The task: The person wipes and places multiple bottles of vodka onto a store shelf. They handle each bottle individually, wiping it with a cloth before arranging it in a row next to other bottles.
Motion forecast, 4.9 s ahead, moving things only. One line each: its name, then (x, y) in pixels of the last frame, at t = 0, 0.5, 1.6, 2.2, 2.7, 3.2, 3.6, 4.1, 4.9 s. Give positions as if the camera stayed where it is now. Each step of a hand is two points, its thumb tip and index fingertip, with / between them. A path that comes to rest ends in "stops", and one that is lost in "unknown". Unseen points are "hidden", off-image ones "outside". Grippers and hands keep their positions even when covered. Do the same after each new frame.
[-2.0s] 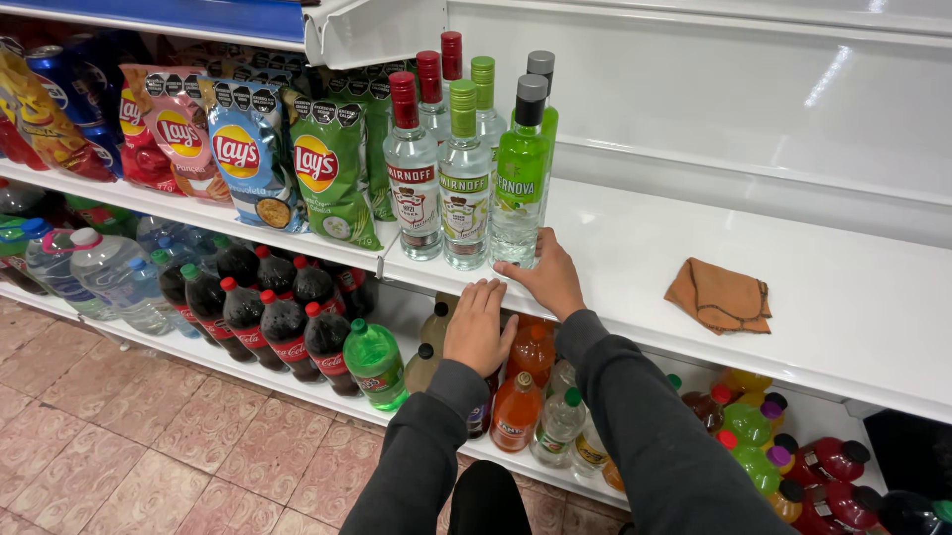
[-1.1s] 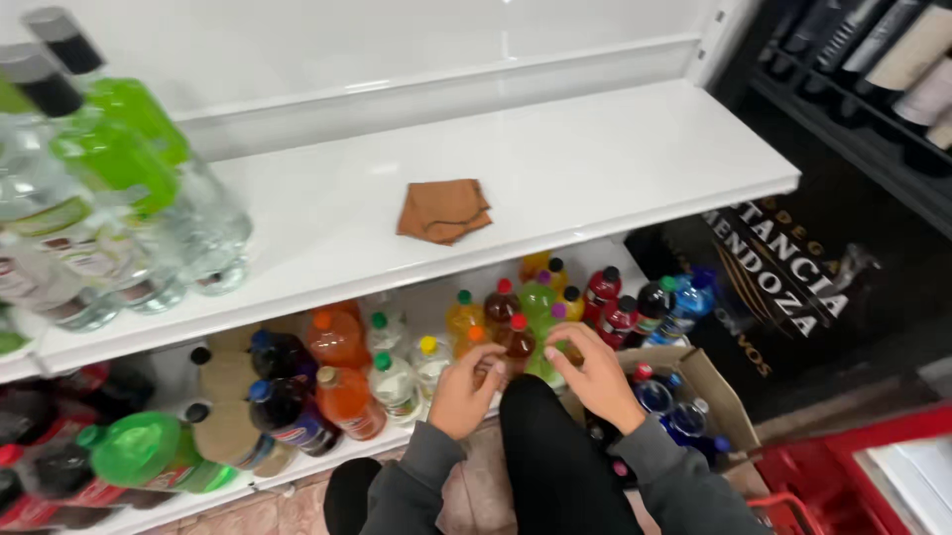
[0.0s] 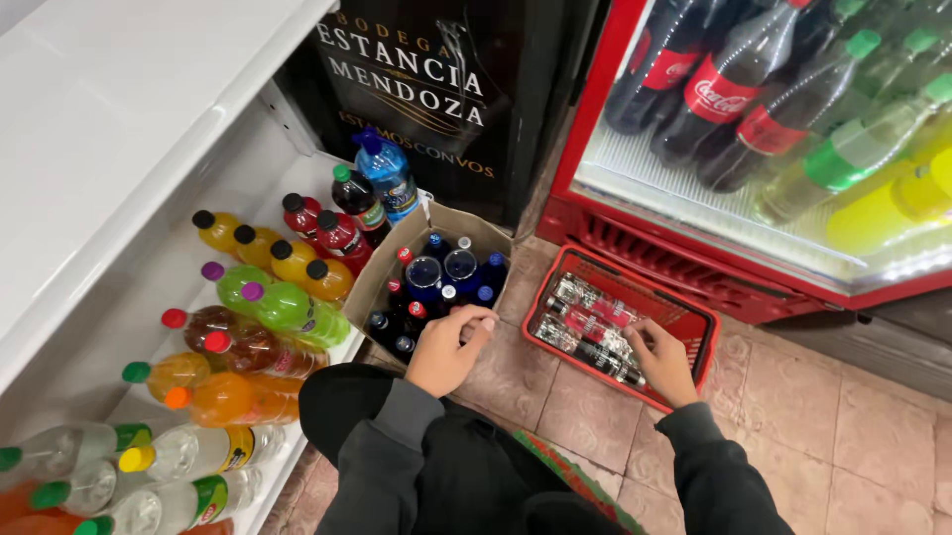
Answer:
black-label Sernova vodka bottle: (586, 351) (586, 351) (588, 347) (611, 336) (596, 281) (367, 323) (96, 478) outside outside
left hand: (491, 324)/(497, 320) (565, 305)/(563, 302) (563, 305)/(564, 305) (553, 298)/(553, 296) (593, 306)/(567, 267) (394, 393)/(371, 309) outside/(107, 500) outside outside
right hand: (627, 333)/(626, 337) (648, 367)/(649, 367) (622, 376)/(628, 371) (658, 358)/(658, 345) (662, 223)/(662, 217) (261, 192)/(272, 193) outside outside outside

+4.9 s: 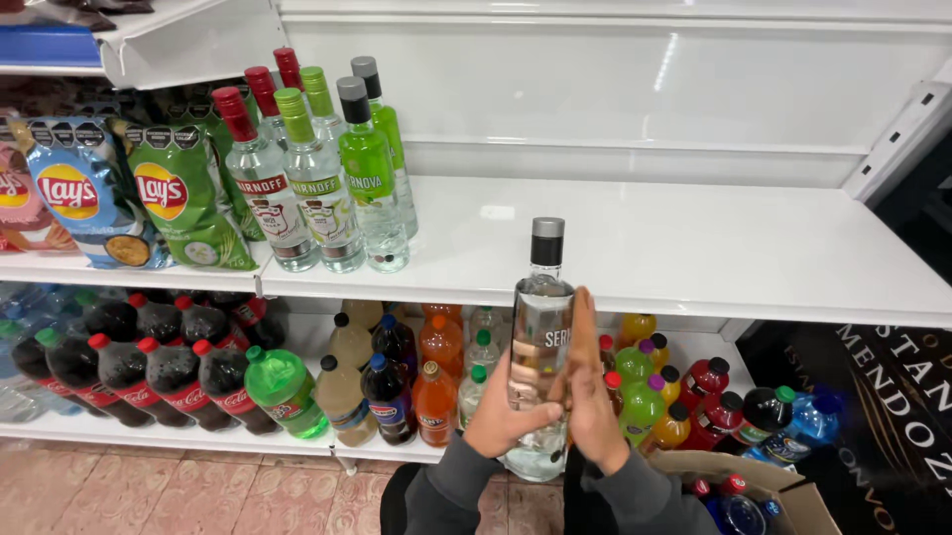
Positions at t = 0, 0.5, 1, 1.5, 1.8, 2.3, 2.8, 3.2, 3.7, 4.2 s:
brown cleaning cloth: (582, 339) (525, 386) (521, 355) (533, 342) (530, 281) (555, 369) (553, 357) (550, 336) (572, 289) (601, 237)
black-label Sernova vodka bottle: (541, 345) (522, 326) (513, 314) (511, 314) (523, 321) (518, 309) (535, 318) (541, 288) (531, 248) (500, 216)
left hand: (568, 412)/(558, 354) (484, 347)/(547, 352) (490, 341)/(532, 330) (480, 344)/(482, 334) (505, 344)/(534, 335) (523, 329)/(516, 285) (535, 234)/(516, 273) (525, 218)/(508, 259) (528, 173)/(508, 221) (523, 148)/(501, 171)
right hand: (587, 370)/(585, 297) (521, 421)/(526, 368) (523, 378)/(541, 315) (539, 359)/(553, 302) (536, 299)/(556, 241) (568, 364)/(535, 354) (565, 348)/(541, 324) (559, 349)/(564, 304) (590, 293)/(591, 271) (487, 315)/(500, 236)

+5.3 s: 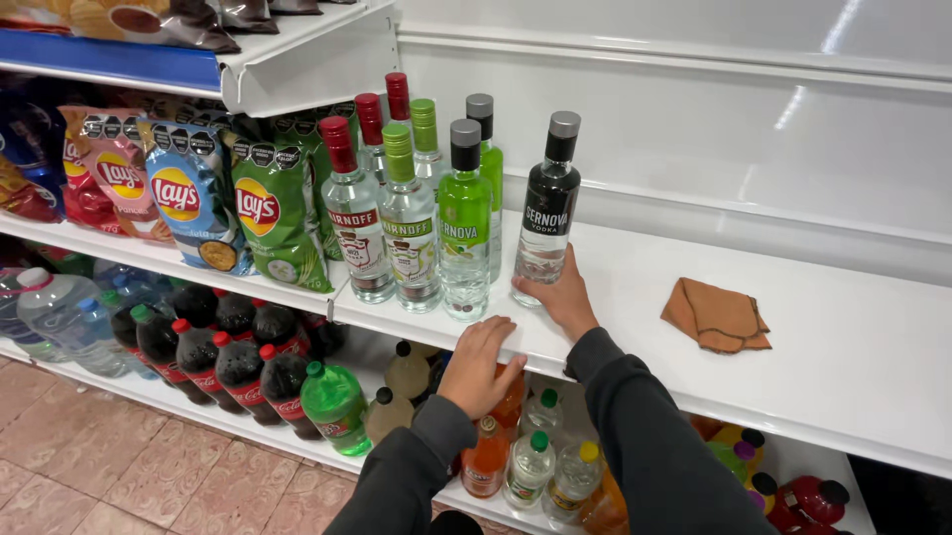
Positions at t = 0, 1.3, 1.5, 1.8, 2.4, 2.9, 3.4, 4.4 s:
left hand: (524, 357)/(514, 328) (526, 363)/(518, 327) (526, 364)/(517, 326) (528, 366)/(518, 328) (593, 399)/(582, 364) outside outside outside
right hand: (507, 279)/(541, 245) (495, 273)/(527, 243) (494, 272)/(527, 246) (495, 272)/(530, 246) (647, 399)/(661, 362) outside outside outside

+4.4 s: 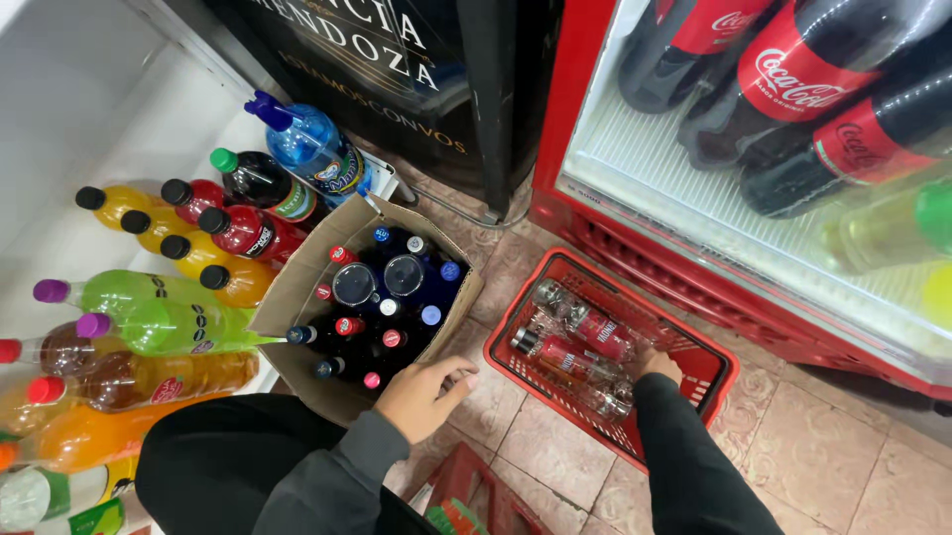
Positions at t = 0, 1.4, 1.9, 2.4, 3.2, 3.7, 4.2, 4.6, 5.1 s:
red-label Sernova vodka bottle: (595, 328) outside outside outside outside outside outside outside outside
left hand: (475, 382)/(474, 378) outside outside outside outside outside unknown
right hand: (624, 365)/(641, 362) outside outside unknown

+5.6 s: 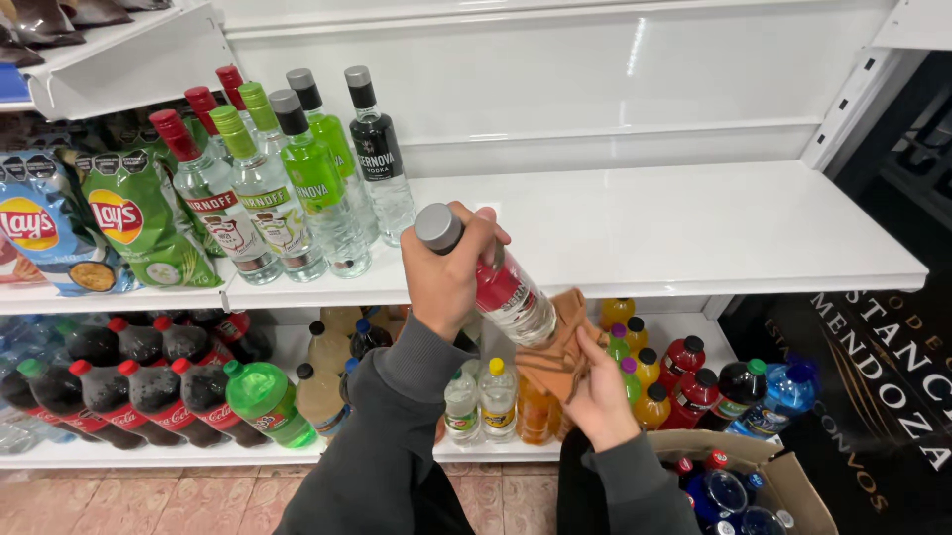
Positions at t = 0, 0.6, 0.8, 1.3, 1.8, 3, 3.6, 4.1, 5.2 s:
brown cleaning cloth: (562, 348) (591, 225) (605, 234) stops
red-label Sernova vodka bottle: (500, 288) (462, 252) (461, 239) (450, 191) (451, 176) (442, 160) stops
left hand: (491, 211)/(490, 255) (455, 175)/(452, 216) (470, 162)/(457, 196) (457, 110)/(453, 104) (436, 272)/(426, 257) (444, 285)/(437, 264) stops
right hand: (583, 322)/(559, 316) (607, 241)/(594, 201) (530, 273)/(532, 224) (429, 270)/(450, 214) (424, 237)/(454, 196) (413, 215)/(454, 182) (412, 218)/(454, 183) stops

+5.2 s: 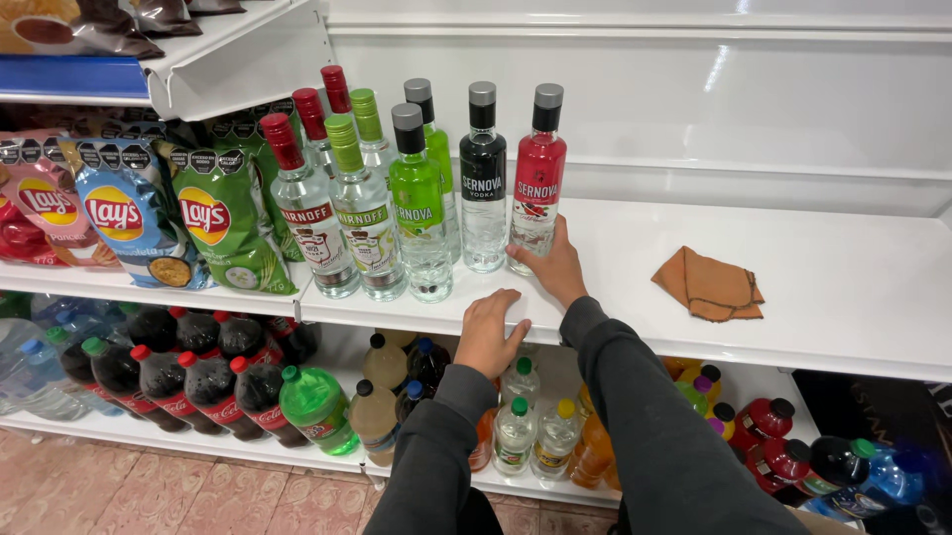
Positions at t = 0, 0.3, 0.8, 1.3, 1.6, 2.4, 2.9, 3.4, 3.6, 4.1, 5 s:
brown cleaning cloth: (710, 284) (710, 284) (710, 284) (710, 284) (710, 284) (710, 284) (710, 284) (710, 284) (710, 284) (700, 285) (670, 406)
red-label Sernova vodka bottle: hidden hidden hidden outside outside outside outside (895, 507) (750, 433) (630, 399) (672, 458)
left hand: (527, 320)/(517, 296) (534, 322)/(522, 298) (763, 505)/(766, 475) outside outside outside outside outside/(860, 482) outside/(769, 464) (676, 496)/(643, 419) outside/(694, 479)
right hand: (500, 247)/(541, 213) (531, 270)/(572, 228) outside/(806, 506) outside outside outside outside outside/(865, 480) (854, 463)/(752, 430) (710, 297)/(717, 303) (707, 395)/(685, 391)

